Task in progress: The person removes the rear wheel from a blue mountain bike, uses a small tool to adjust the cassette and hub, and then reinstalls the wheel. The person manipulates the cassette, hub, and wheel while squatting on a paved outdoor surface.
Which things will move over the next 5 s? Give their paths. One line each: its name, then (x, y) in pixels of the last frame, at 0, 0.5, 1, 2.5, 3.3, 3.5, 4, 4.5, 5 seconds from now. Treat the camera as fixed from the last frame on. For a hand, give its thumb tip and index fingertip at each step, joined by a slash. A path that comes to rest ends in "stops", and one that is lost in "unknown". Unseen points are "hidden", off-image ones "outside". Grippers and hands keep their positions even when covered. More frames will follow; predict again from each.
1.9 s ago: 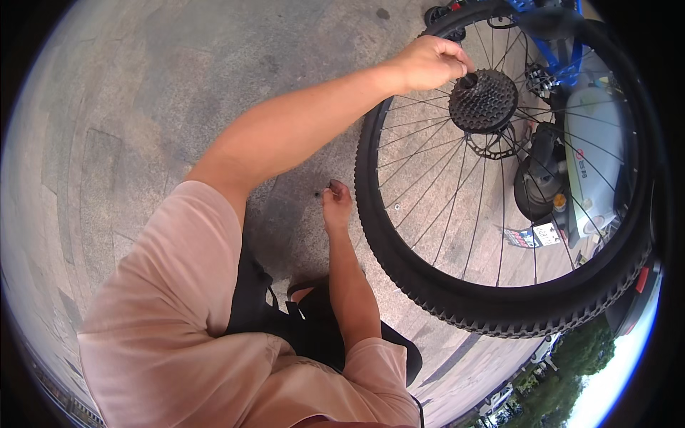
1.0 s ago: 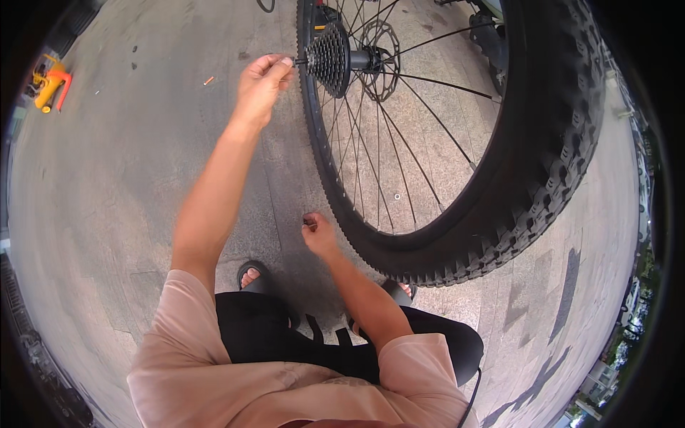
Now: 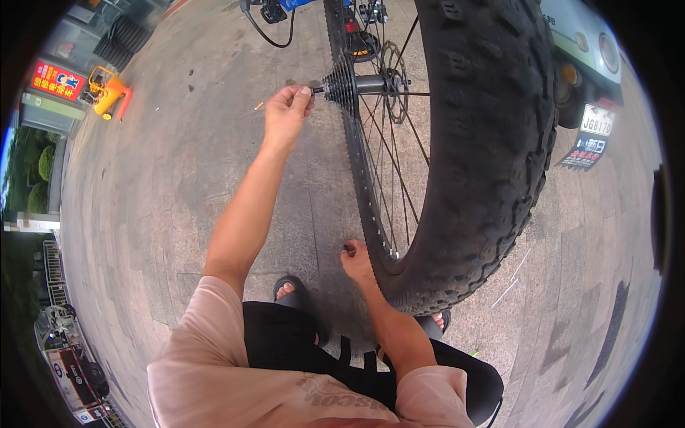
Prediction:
bicycle rear wheel with cassette: (369, 85) (369, 84) (369, 84) (352, 82) (340, 85) (340, 84) (337, 85) (339, 86) (363, 86)
black axle spacer nut: (312, 91) (308, 89) (309, 90) (283, 87) (286, 86) (289, 87) (290, 88) (294, 87) (318, 108)
left hand: (306, 89)/(310, 91) (310, 93)/(312, 89) (310, 88)/(316, 99) (269, 83)/(287, 85) (280, 87)/(292, 74) (285, 89)/(293, 75) (288, 91)/(294, 77) (286, 87)/(295, 80) (296, 98)/(305, 94)

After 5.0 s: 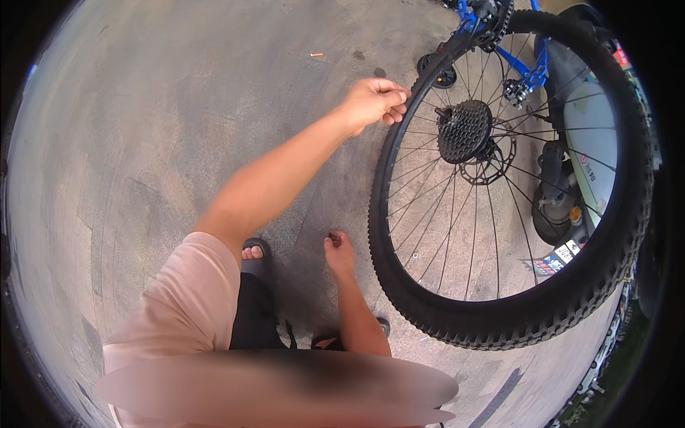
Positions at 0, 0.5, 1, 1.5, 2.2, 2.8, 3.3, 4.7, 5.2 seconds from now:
black axle spacer nut: (415, 117) (403, 132) hidden hidden hidden hidden hidden hidden hidden
small metal axle nut: (334, 239) (347, 243) (341, 220) hidden hidden (339, 231) (345, 210) (444, 115) (447, 114)
left hand: (404, 94)/(408, 95) (399, 127)/(405, 129) (356, 157)/(356, 159) (331, 201)/(336, 196) (348, 190)/(345, 184) (338, 220)/(338, 225) (343, 201)/(348, 203) (444, 111)/(441, 109) (447, 120)/(445, 115)
right hand: (327, 239)/(331, 232) (340, 244)/(345, 237) (341, 225)/(343, 215) (384, 252)/(392, 247) (407, 260)/(412, 261) (331, 229)/(340, 222) (335, 214)/(352, 205) (320, 240)/(327, 230) (325, 241)/(330, 235)

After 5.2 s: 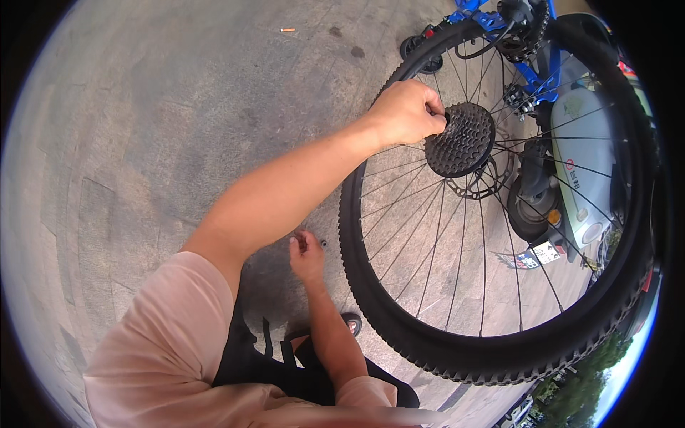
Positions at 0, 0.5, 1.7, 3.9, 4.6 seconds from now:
dark axle lock nut: (301, 240) (304, 240) (306, 239) (328, 244) (324, 246)
left hand: (441, 123)/(438, 117) (440, 124)/(440, 115) (442, 131)/(443, 119) (404, 108)/(403, 105) (437, 117)/(436, 109)
right hand: (293, 239)/(298, 231) (295, 239)/(300, 232) (297, 239)/(301, 231) (320, 244)/(330, 237) (317, 246)/(326, 236)

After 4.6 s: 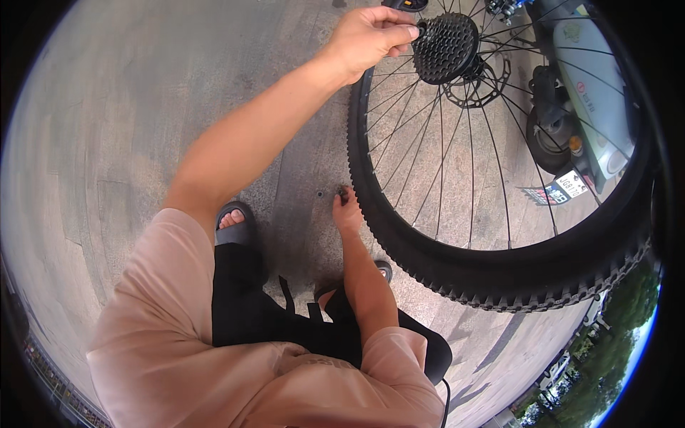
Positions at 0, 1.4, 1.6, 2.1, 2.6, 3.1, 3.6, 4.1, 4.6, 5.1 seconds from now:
bicycle rear wheel with cassette: (464, 64) (458, 60) (452, 59) (453, 57) (457, 59) (459, 59) (465, 59) (458, 62) (466, 63) (466, 62)
small metal axle nut: (418, 31) (399, 26) (392, 26) (392, 25) (396, 25) (399, 24) (407, 24) stops
dark axle lock nut: (342, 195) (333, 194) (328, 193) hidden hidden hidden hidden (338, 190) stops
left hand: (415, 31)/(414, 25) (398, 24)/(394, 23) (396, 23)/(390, 26) (388, 22)/(390, 15) (388, 7)/(392, 5) outside outside (414, 6)/(415, 6) (408, 3)/(411, 9) (409, 0)/(409, 6)

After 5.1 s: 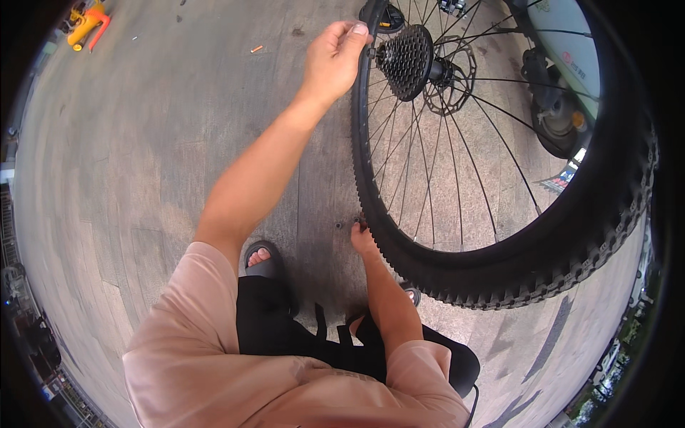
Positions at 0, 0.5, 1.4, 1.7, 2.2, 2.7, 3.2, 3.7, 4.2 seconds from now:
bicycle rear wheel with cassette: (431, 70) (432, 70) (421, 67) (423, 68) (357, 62) (384, 54) (381, 51) (363, 84) (407, 57)
dark axle lock nut: (361, 224) hidden hidden hidden (465, 159) (437, 172) (440, 172) (443, 174) hidden
left hand: (361, 28)/(366, 33) (362, 32)/(363, 34) (364, 46)/(361, 44) (363, 46)/(361, 53) (329, 38)/(328, 48) (336, 46)/(333, 46) (327, 43)/(326, 47) (341, 37)/(339, 42) (357, 45)/(353, 48)
right hand: (353, 223)/(362, 219) (351, 221)/(362, 217) (354, 219)/(363, 214) (360, 221)/(367, 216) (452, 157)/(452, 155) (426, 171)/(425, 168) (429, 171)/(429, 169) (431, 173)/(432, 171) (376, 230)/(373, 219)

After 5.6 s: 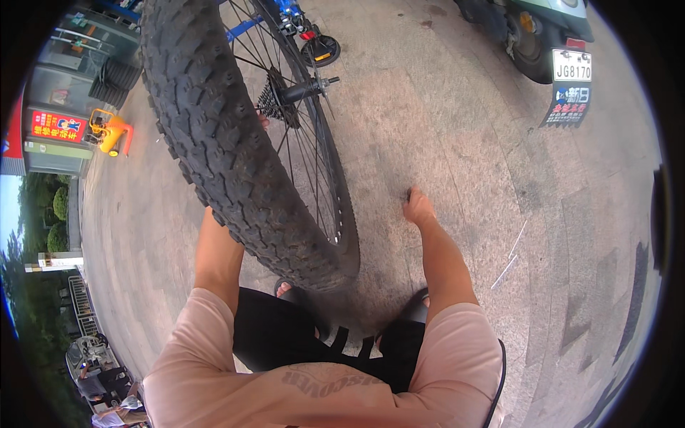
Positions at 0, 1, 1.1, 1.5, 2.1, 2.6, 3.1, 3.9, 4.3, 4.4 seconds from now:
bicycle rear wheel with cassette: (300, 92) (296, 116) (319, 101) (315, 87) (323, 87) (328, 82) (315, 91) (304, 95) stops
left hand: (254, 111)/(258, 110) (259, 105)/(265, 106) (262, 103)/(268, 105) (268, 105)/(274, 107) (281, 91)/(288, 103) (290, 94)/(288, 95) (282, 101)/(283, 99) (275, 99)/(282, 101) (273, 106)/(278, 101) (274, 108)/(276, 101)
right hand: (407, 202)/(413, 194) (401, 139)/(407, 136) (409, 143)/(415, 139) (423, 156)/(430, 153) (440, 169)/(445, 166) (372, 242)/(372, 231) (371, 244)/(370, 235) stops

